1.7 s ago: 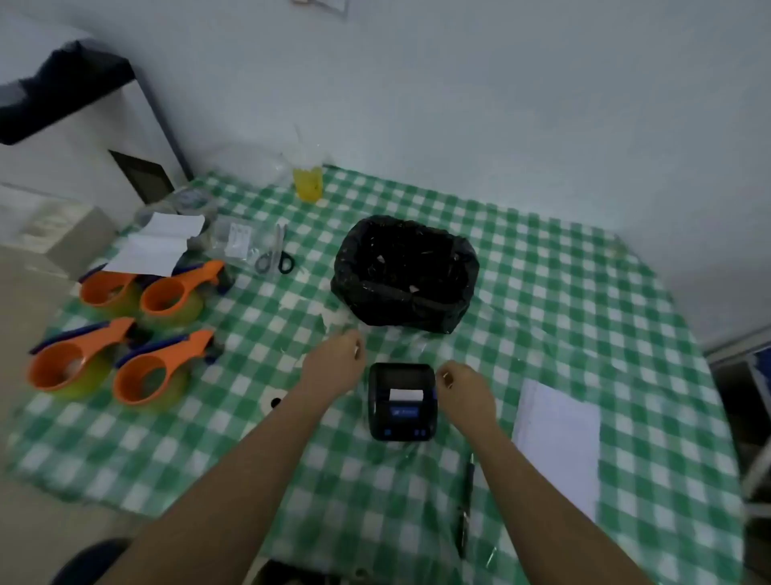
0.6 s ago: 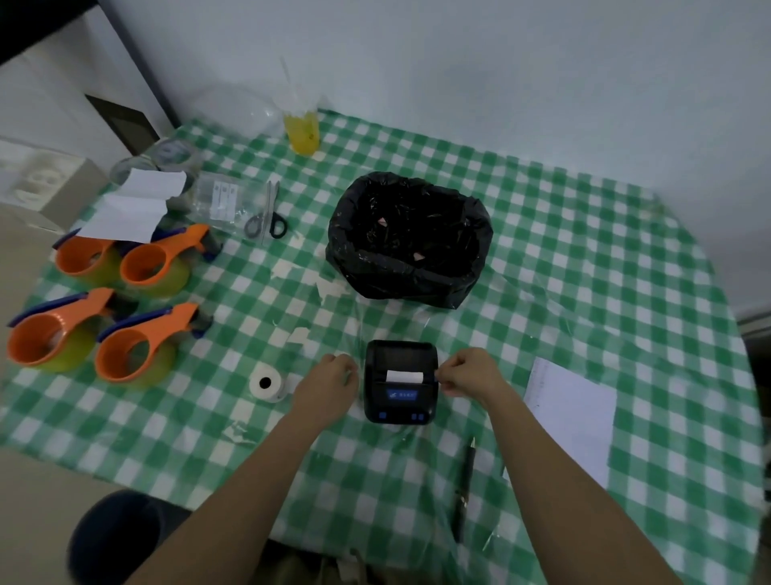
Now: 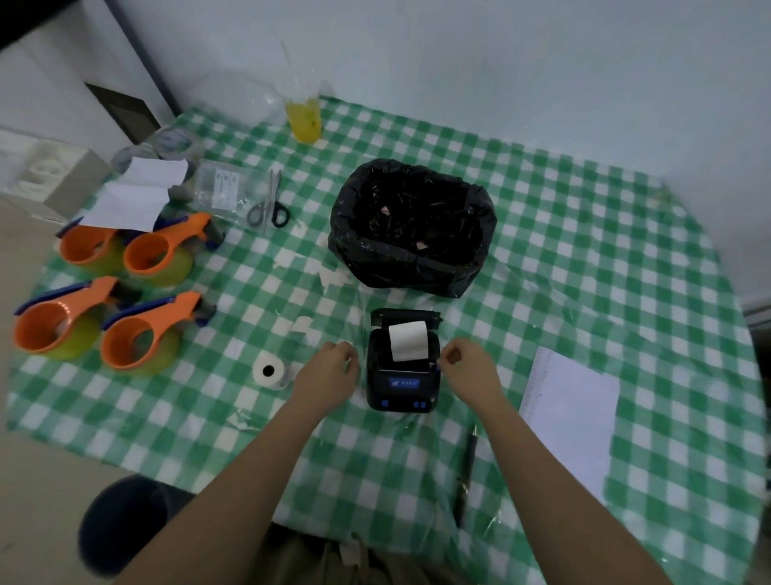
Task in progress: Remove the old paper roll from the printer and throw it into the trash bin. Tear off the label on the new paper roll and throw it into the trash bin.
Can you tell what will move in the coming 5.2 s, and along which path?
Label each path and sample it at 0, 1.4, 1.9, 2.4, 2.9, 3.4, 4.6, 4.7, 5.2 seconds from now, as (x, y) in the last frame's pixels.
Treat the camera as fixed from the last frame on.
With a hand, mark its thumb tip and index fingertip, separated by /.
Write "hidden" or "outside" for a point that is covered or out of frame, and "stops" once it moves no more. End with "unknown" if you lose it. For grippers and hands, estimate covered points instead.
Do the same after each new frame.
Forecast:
new white paper roll: (271, 372) (281, 373) (279, 362) (341, 306) (375, 289) (379, 294) (381, 302) (381, 302) (375, 302)
red-bordered sticker label: hidden hidden hidden (342, 302) (375, 279) (378, 272) (380, 285) (380, 285) hidden
left hand: (355, 357)/(354, 355) (286, 390)/(278, 345) (283, 375)/(278, 341) (331, 315)/(335, 282) (365, 293)/(373, 270) (364, 279)/(371, 276) (370, 291)/(369, 289) (369, 290)/(369, 289) (361, 270)/(367, 273)
right hand: (440, 359)/(442, 360) (351, 302)/(342, 294) (341, 333)/(332, 330) (349, 311)/(342, 287) (388, 282)/(383, 273) (397, 268)/(382, 275) (393, 287)/(380, 284) (392, 288)/(380, 282) (388, 299)/(383, 281)

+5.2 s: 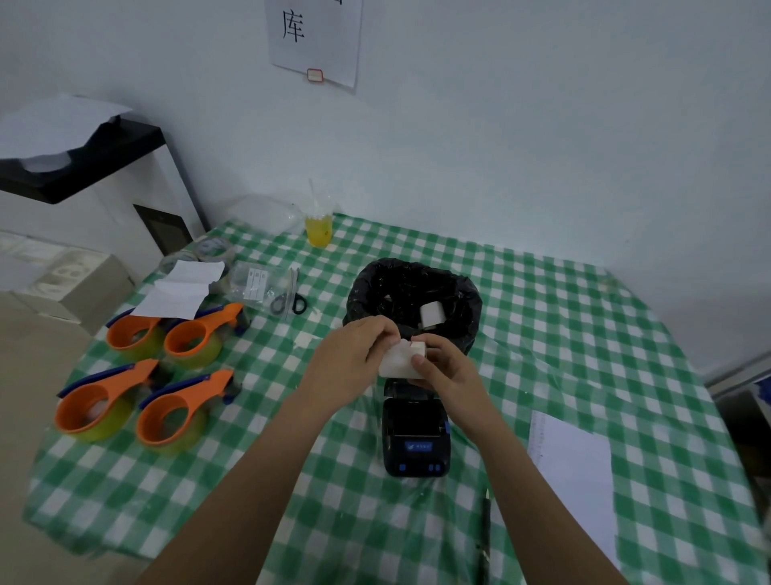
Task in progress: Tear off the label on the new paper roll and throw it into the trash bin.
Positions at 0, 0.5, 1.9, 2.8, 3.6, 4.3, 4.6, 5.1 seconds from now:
new white paper roll: (402, 359) (409, 351) (409, 311) (408, 315) (394, 312) (387, 303) (396, 311) (406, 343)
red-bordered sticker label: hidden hidden (411, 322) (412, 331) (446, 302) (429, 314) stops
left hand: (393, 334)/(396, 337) (394, 329)/(396, 335) (402, 307)/(407, 284) (407, 312)/(409, 292) (388, 307)/(386, 294) (381, 297)/(376, 289) (388, 298)/(387, 290) (398, 335)/(393, 321)
right hand: (412, 357)/(407, 343) (412, 359)/(413, 340) (423, 313)/(423, 307) (430, 321)/(425, 324) (459, 303)/(456, 301) (436, 284)/(432, 289) (408, 311)/(404, 296) (411, 352)/(418, 342)

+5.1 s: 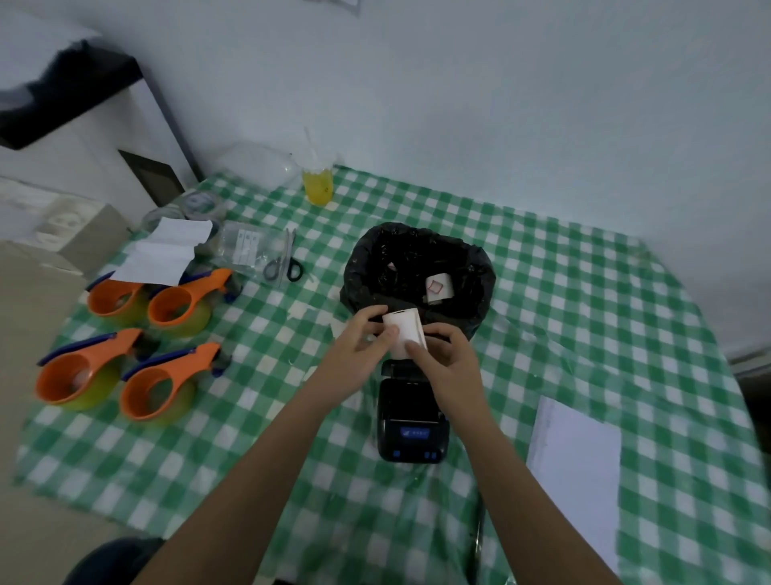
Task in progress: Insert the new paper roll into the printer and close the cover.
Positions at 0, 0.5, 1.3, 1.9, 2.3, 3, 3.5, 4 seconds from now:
new white paper roll: (404, 332) (400, 351) (419, 399) (414, 400) (414, 401) (415, 411) (420, 417) (420, 417)
left hand: (395, 324)/(391, 304) (394, 342)/(394, 320) (379, 375)/(378, 372) (372, 377)/(373, 377) (373, 371)/(377, 363) (386, 392)/(401, 373) (383, 411)/(397, 389) (394, 402)/(384, 385)
right hand: (409, 343)/(418, 329) (412, 370)/(415, 349) (413, 408)/(426, 383) (417, 411)/(421, 390) (418, 405)/(418, 413) (425, 421)/(425, 418) (444, 397)/(445, 396) (438, 404)/(452, 409)

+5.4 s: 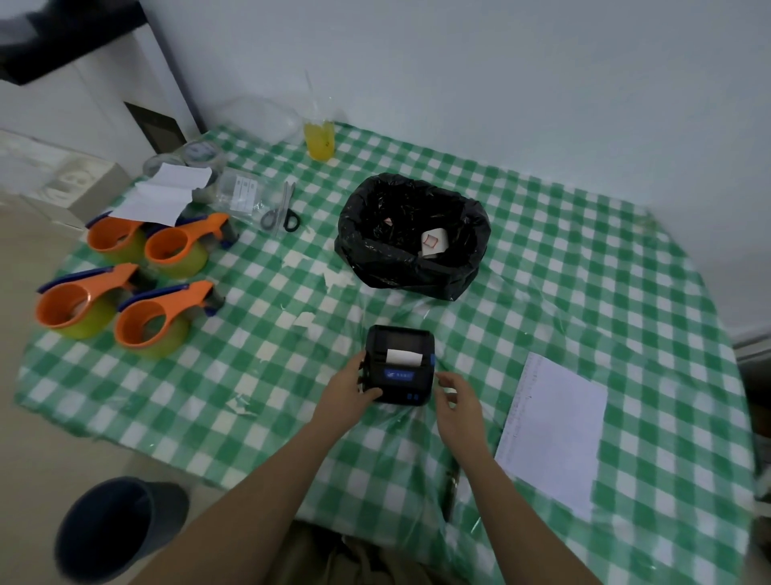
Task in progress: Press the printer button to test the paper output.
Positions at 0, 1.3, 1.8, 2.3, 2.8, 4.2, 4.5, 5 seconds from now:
right hand: (438, 387)/(435, 374) (436, 397)/(432, 377) (434, 399)/(433, 377) (433, 400)/(433, 377) (432, 401)/(433, 378) (430, 403)/(433, 377) (429, 404)/(434, 376) (420, 396)/(435, 374)

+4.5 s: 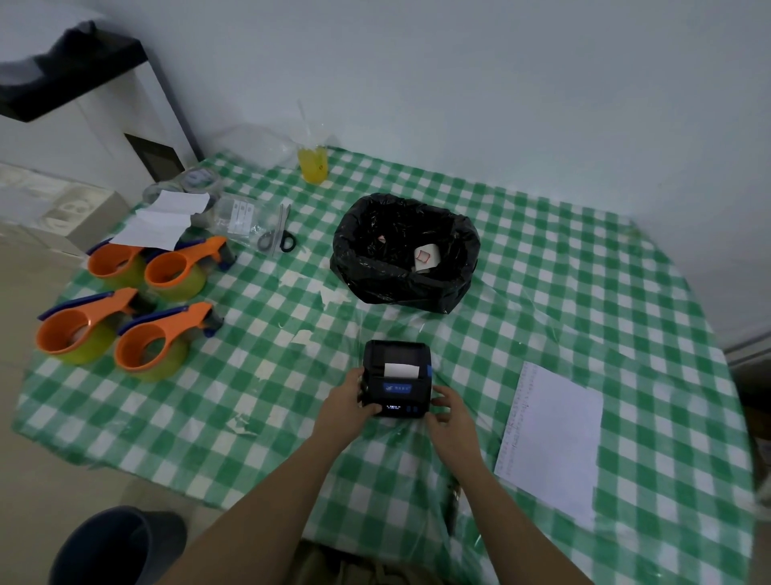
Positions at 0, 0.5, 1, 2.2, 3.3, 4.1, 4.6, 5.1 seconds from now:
left hand: (379, 407)/(368, 369) (375, 402)/(358, 366) (349, 387)/(350, 372) (350, 385)/(352, 371) (331, 374)/(332, 363) (371, 387)/(362, 369) (370, 373)/(362, 359) (369, 377)/(362, 359)
right hand: (428, 416)/(432, 388) (418, 408)/(432, 386) (415, 409)/(431, 380) (414, 407)/(430, 380) (442, 392)/(440, 373) (427, 388)/(431, 368) stops

